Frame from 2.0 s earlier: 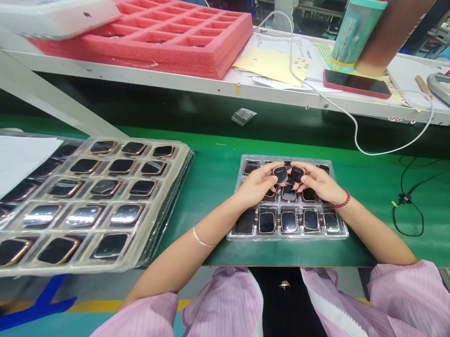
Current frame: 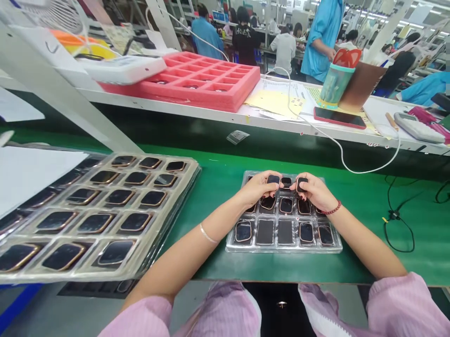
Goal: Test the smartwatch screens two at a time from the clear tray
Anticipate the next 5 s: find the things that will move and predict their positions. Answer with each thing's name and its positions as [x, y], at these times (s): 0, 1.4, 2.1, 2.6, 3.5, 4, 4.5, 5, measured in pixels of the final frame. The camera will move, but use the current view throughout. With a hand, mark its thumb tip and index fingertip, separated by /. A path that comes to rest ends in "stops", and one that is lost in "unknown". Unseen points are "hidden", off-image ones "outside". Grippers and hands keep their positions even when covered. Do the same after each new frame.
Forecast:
rose-gold square smartwatch: [274, 181] [277, 190] stops
rose-gold square smartwatch: [302, 184] [298, 190] stops
left hand: [283, 185]/[282, 176] [282, 186]/[283, 185] [281, 192]/[282, 187] [280, 192]/[283, 187] [278, 194]/[282, 183] [280, 186]/[282, 184] [277, 194]/[283, 180] [278, 191]/[283, 186]
right hand: [296, 182]/[297, 179] [295, 186]/[292, 186] [290, 193]/[289, 188] [290, 193]/[288, 189] [292, 194]/[289, 186] [294, 187]/[288, 186] [292, 197]/[289, 185] [291, 194]/[288, 188]

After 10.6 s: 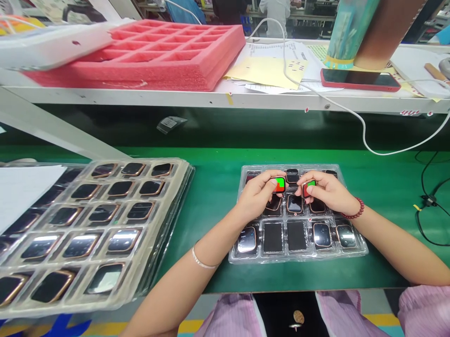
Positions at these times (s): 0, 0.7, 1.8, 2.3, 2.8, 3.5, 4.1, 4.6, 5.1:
rose-gold square smartwatch: [278, 184] [280, 182] [279, 189] [277, 186] [277, 187] [278, 180] [264, 167] [282, 184] [283, 184]
rose-gold square smartwatch: [309, 188] [307, 185] [310, 189] [302, 185] [302, 188] [306, 179] [315, 169] [312, 181] [310, 185]
left hand: [279, 179]/[285, 176] [282, 192]/[289, 172] [289, 188]/[289, 183] [282, 194]/[284, 178] [286, 192]/[284, 181] [289, 194]/[281, 169] [258, 154]/[278, 170] [287, 191]/[289, 174] [291, 192]/[290, 175]
right hand: [300, 190]/[297, 186] [301, 193]/[296, 182] [301, 192]/[300, 189] [304, 195]/[292, 181] [303, 197]/[291, 186] [303, 196]/[295, 167] [320, 160]/[305, 171] [302, 193]/[301, 176] [301, 193]/[299, 181]

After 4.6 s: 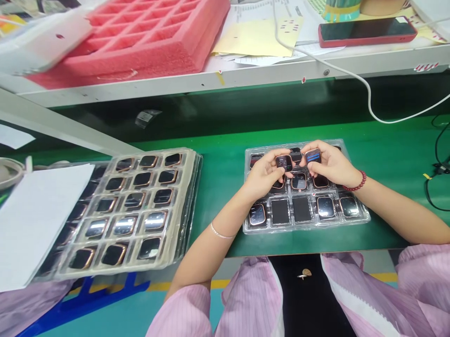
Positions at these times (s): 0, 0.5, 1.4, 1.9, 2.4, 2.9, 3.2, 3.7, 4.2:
rose-gold square smartwatch: [313, 157] [312, 161] [310, 164] stops
right hand: [304, 170]/[302, 153] [303, 170]/[300, 159] [304, 174]/[297, 161] [303, 170]/[297, 162] stops

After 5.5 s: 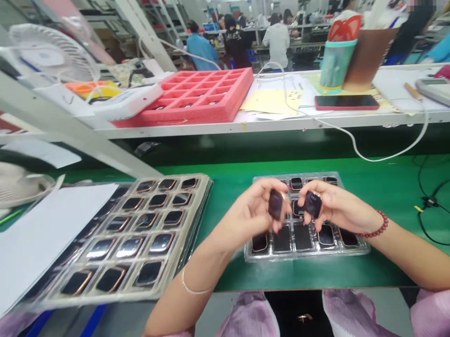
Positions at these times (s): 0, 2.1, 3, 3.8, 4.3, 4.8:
rose-gold square smartwatch: [276, 204] [257, 208] [284, 194] [292, 196] stops
rose-gold square smartwatch: [313, 204] [370, 222] [307, 190] [302, 193] stops
left hand: [276, 229]/[284, 193] [267, 221]/[269, 184] [290, 201]/[290, 188] [294, 202]/[295, 182] stops
right hand: [318, 200]/[303, 196] [368, 238]/[320, 202] [305, 196]/[297, 185] [303, 198]/[294, 185] stops

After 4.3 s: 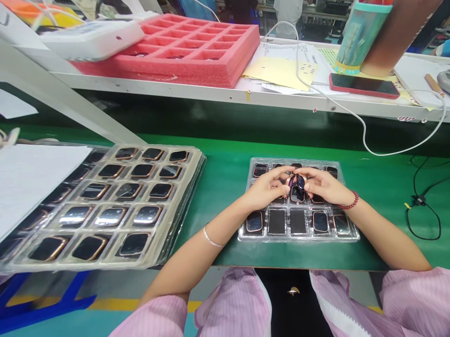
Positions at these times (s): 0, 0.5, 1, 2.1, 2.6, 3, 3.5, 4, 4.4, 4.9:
rose-gold square smartwatch: [292, 182] [292, 182] [282, 180] [277, 223] stops
rose-gold square smartwatch: [300, 182] [300, 183] [304, 182] hidden [299, 222] stops
rose-gold square smartwatch: [321, 222] [321, 222] [321, 222] [325, 224] [297, 166] [304, 170] [305, 171] [302, 174] stops
rose-gold square smartwatch: [342, 224] [342, 224] [342, 224] [345, 226] [321, 170] [324, 168] [322, 170] [322, 173] stops
left hand: [293, 188]/[295, 170] [293, 188]/[294, 170] [287, 186]/[289, 170] [325, 232]/[325, 220] [306, 166]/[303, 162] [303, 167]/[308, 160] [305, 170]/[306, 163] [305, 179]/[308, 170] [306, 173]/[305, 171] [302, 179]/[305, 172]
right hand: [302, 186]/[292, 174] [301, 187]/[292, 174] [303, 190]/[294, 176] [347, 228]/[346, 228] [317, 171]/[312, 161] [324, 170]/[313, 161] [322, 174]/[310, 164] [316, 177]/[311, 167] [318, 175]/[313, 171] [316, 180]/[311, 172]

